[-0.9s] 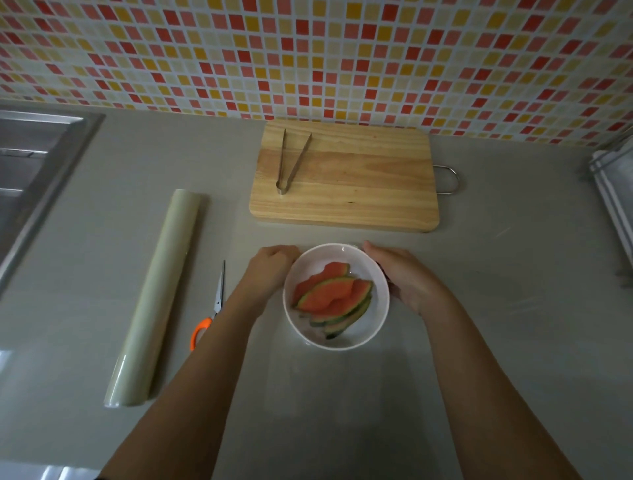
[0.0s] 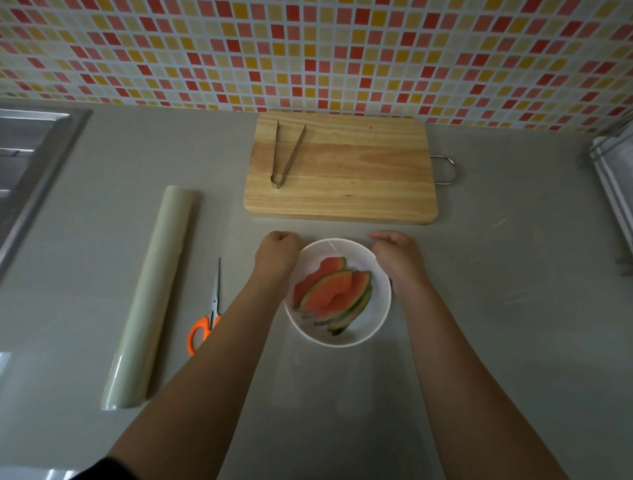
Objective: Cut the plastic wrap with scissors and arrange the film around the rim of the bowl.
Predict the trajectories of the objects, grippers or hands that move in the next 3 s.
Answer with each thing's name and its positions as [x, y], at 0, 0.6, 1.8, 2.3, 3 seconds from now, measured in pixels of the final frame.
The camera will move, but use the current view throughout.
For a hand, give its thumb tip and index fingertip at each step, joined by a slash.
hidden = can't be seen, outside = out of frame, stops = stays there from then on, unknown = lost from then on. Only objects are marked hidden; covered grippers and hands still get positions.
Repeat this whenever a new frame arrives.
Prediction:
left hand: [294, 245]/[302, 243] [326, 240]/[330, 248] [254, 234]/[275, 231] [281, 248]/[319, 251] [266, 307]/[311, 289]
right hand: [375, 252]/[364, 236] [349, 243]/[349, 242] [416, 227]/[406, 221] [398, 240]/[343, 250] [421, 260]/[363, 260]

